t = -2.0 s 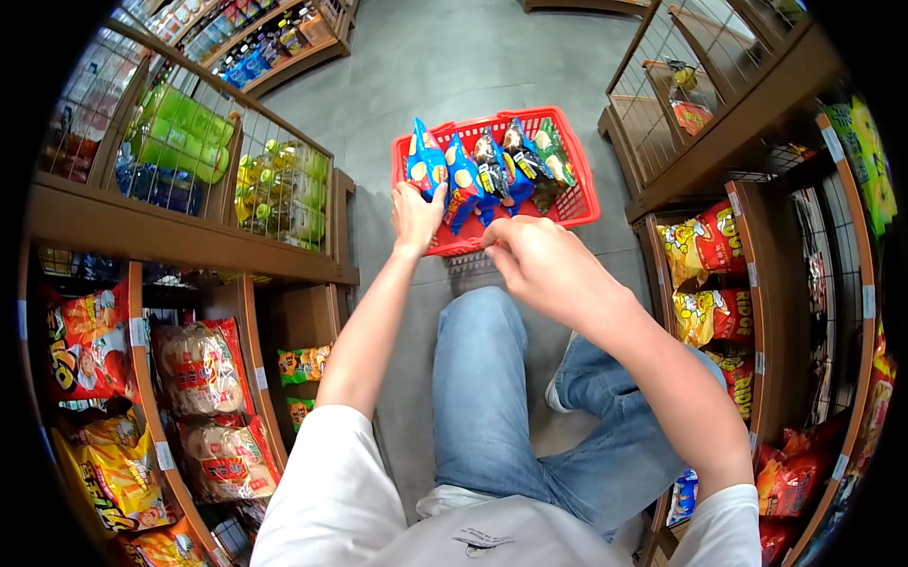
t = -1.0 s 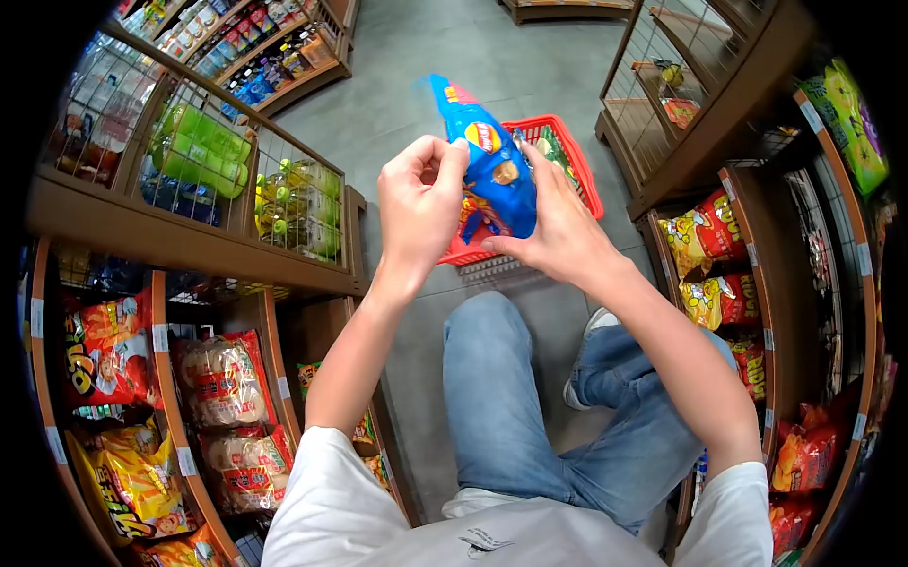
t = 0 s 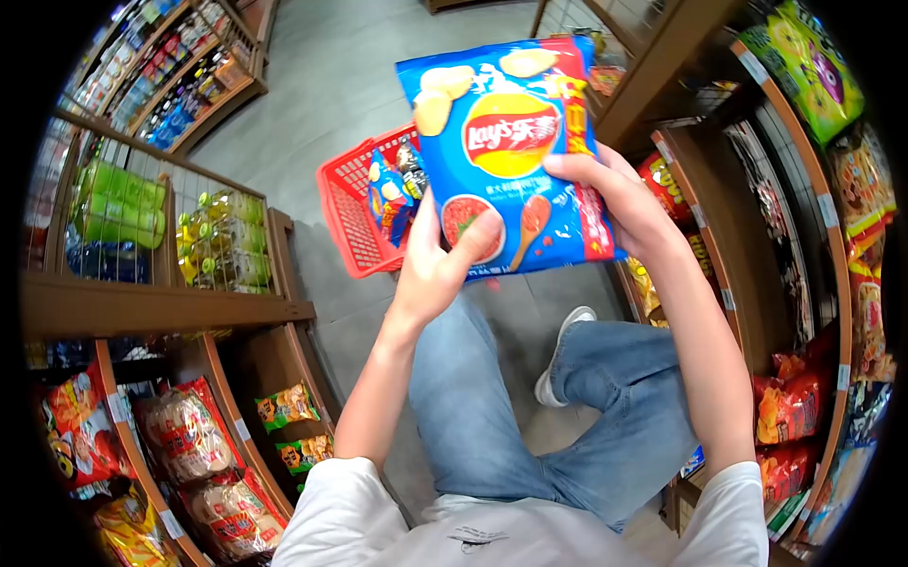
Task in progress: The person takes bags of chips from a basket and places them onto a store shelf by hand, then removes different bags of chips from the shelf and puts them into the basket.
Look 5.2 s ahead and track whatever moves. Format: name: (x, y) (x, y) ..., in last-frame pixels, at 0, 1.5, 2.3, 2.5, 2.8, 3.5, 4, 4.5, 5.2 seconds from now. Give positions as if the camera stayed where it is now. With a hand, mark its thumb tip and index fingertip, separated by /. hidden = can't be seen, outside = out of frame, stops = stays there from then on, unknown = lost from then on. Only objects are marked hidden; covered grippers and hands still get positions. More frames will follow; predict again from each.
blue Lay's bag with red stripe: (511, 156) (788, 335) (786, 312) stops
blue Lay's bag with red stripe: (387, 196) (387, 196) (387, 196) (387, 196) (387, 196) (387, 196) (387, 196) (386, 187) (370, 187)
left hand: (496, 216)/(478, 175) (768, 333)/(776, 314) (775, 297)/(780, 278) (778, 295)/(785, 271) (778, 300)/(778, 291) (641, 127)/(638, 119) (424, 209)/(413, 209) (415, 200)/(403, 218) (362, 187)/(370, 193)
right hand: (550, 160)/(536, 145) (764, 358)/(789, 362) (777, 337)/(792, 343) (775, 340)/(793, 348) (777, 339)/(787, 336) (692, 151)/(678, 148) (480, 195)/(482, 190) (457, 262)/(459, 249) (470, 233)/(477, 192)

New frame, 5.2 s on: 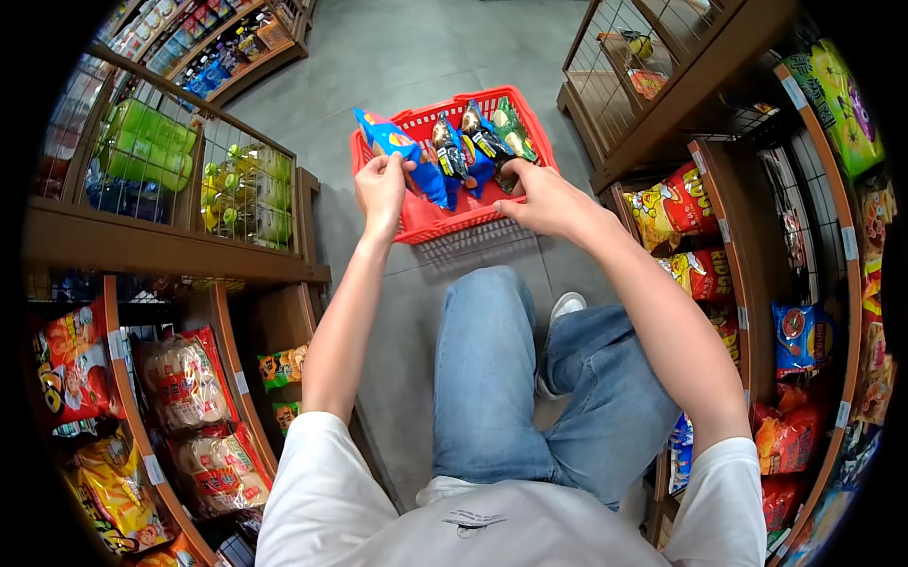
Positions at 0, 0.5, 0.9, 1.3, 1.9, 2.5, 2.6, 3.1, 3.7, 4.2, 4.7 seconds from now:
blue Lay's bag with red stripe: (404, 156) (485, 107) (538, 104) (532, 118) (589, 145) (715, 199) (743, 219) (791, 358) stops
left hand: (397, 153)/(404, 161) (486, 119)/(504, 132) (529, 110)/(540, 114) (466, 107)/(445, 99) (572, 144)/(569, 148) (698, 238)/(697, 202) (723, 251)/(730, 215) (779, 342)/(794, 323) (786, 348)/(788, 326) (787, 351)/(797, 322) (801, 249)/(801, 245)
right hand: (501, 211)/(512, 173) (484, 176)/(546, 99) (523, 155)/(545, 128) (541, 147)/(545, 128) (610, 175)/(600, 161) (717, 258)/(747, 228) (744, 269)/(770, 247) (767, 365)/(783, 364) (763, 383)/(776, 389) (769, 394)/(783, 400) (831, 254)/(829, 240)

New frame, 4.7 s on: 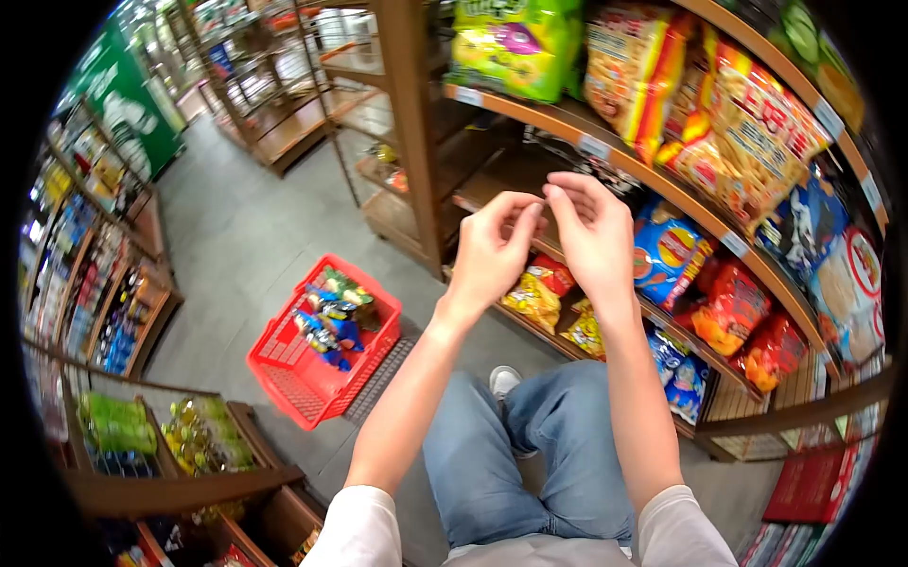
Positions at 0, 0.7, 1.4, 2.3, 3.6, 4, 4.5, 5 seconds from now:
blue Lay's bag with black top: (321, 337) (321, 337) (316, 332) (306, 340) (413, 257) (511, 216) (595, 192) (608, 178)
left hand: (536, 212)/(539, 207) (302, 348)/(307, 348) (336, 339)/(335, 353) (289, 328)/(300, 337) (387, 282)/(395, 274) (486, 257)/(477, 221) (575, 193)/(566, 180) (591, 176)/(576, 163)
right hand: (556, 189)/(553, 179) (316, 332)/(313, 322) (353, 364)/(349, 352) (347, 358)/(339, 305) (427, 270)/(426, 267) (528, 248)/(538, 235) (603, 201)/(618, 203) (614, 198)/(615, 201)

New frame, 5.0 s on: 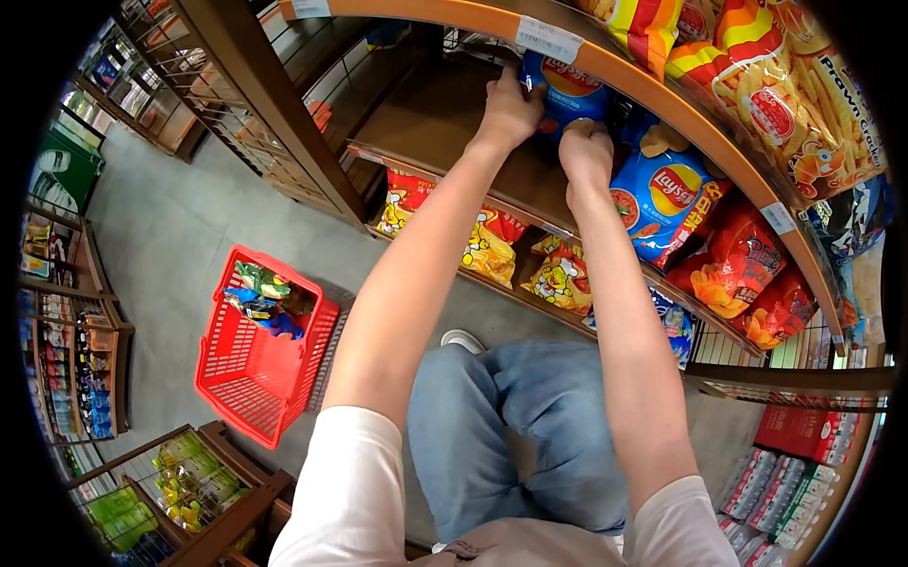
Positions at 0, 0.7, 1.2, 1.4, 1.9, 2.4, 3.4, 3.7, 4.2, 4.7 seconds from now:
blue Lay's bag with black top: (567, 88) (552, 104) stops
blue Lay's bag with black top: (264, 310) (264, 310) (264, 310) (264, 310) (262, 312) (262, 328) (199, 378) (196, 373) (224, 359) (303, 303)
left hand: (541, 86)/(518, 70) (329, 196)/(332, 179) (217, 341)/(217, 332) (234, 341)/(232, 336) (263, 329)/(241, 299) (266, 348)/(258, 329) (142, 388)/(119, 384) (187, 409)/(193, 370) (203, 387)/(221, 360) (277, 328)/(278, 304)
right hand: (580, 117)/(580, 120) (340, 121)/(342, 126) (239, 325)/(247, 310) (242, 349)/(241, 338) (295, 367)/(298, 361) (291, 355)/(293, 349) (216, 412)/(194, 341) (191, 399)/(200, 352) (210, 348)/(230, 345) (304, 317)/(351, 306)

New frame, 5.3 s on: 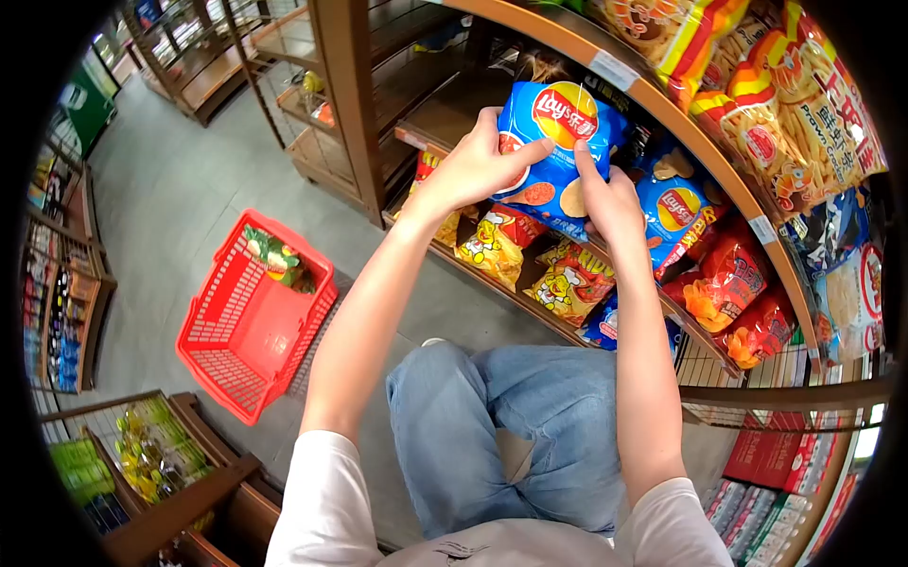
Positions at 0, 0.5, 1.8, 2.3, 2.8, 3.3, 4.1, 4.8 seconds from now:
blue Lay's bag with black top: (558, 142) (593, 140) (582, 144) stops
green Lay's bag: (278, 259) (278, 259) (278, 259) (278, 259) (270, 270) (265, 296) (314, 251) (483, 114)
left hand: (548, 145)/(512, 124) (573, 152)/(544, 118) (270, 250)/(271, 244) (263, 356)/(252, 353) (282, 336)/(281, 336) (273, 327)/(256, 331) (321, 291)/(290, 252) (435, 129)/(417, 69)
right hand: (577, 142)/(591, 178) (578, 165)/(604, 178) (311, 230)/(318, 224) (285, 281)/(291, 267) (291, 276)/(291, 258) (276, 257)/(275, 251) (353, 279)/(334, 187) (481, 153)/(511, 104)

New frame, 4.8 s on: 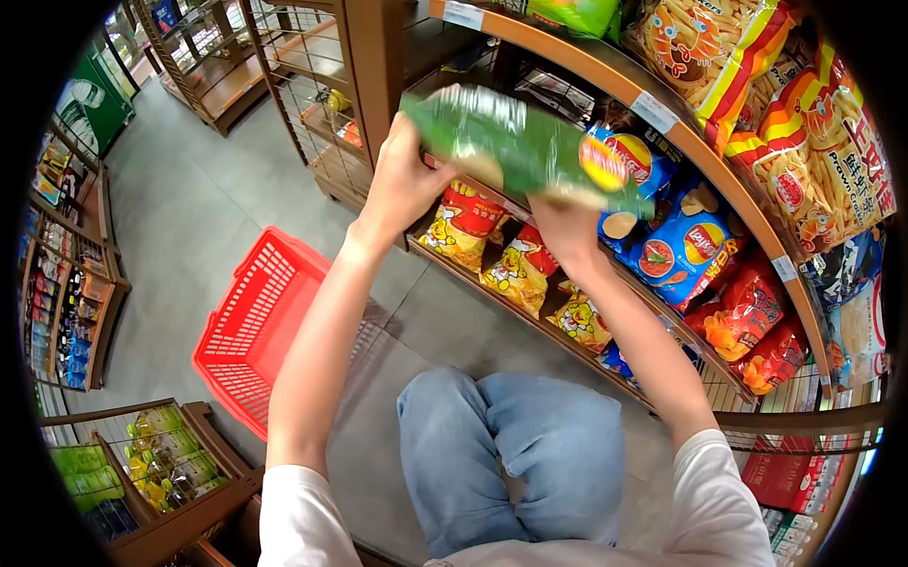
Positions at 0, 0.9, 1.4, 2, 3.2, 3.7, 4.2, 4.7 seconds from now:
green Lay's bag: (518, 146) (522, 107) (512, 111) stops
left hand: (471, 162)/(454, 98) (481, 120)/(470, 99) (465, 117)/(449, 100) (432, 237)/(435, 234) (336, 223)/(340, 222) (466, 223)/(441, 193) (471, 236)/(442, 198) (451, 243)/(440, 199)
right hand: (515, 186)/(545, 136) (509, 177)/(559, 157) (514, 238)/(525, 209) (556, 291)/(571, 257) (398, 329)/(403, 327) (463, 283)/(472, 285) (459, 242)/(473, 223) (457, 245)/(476, 215)

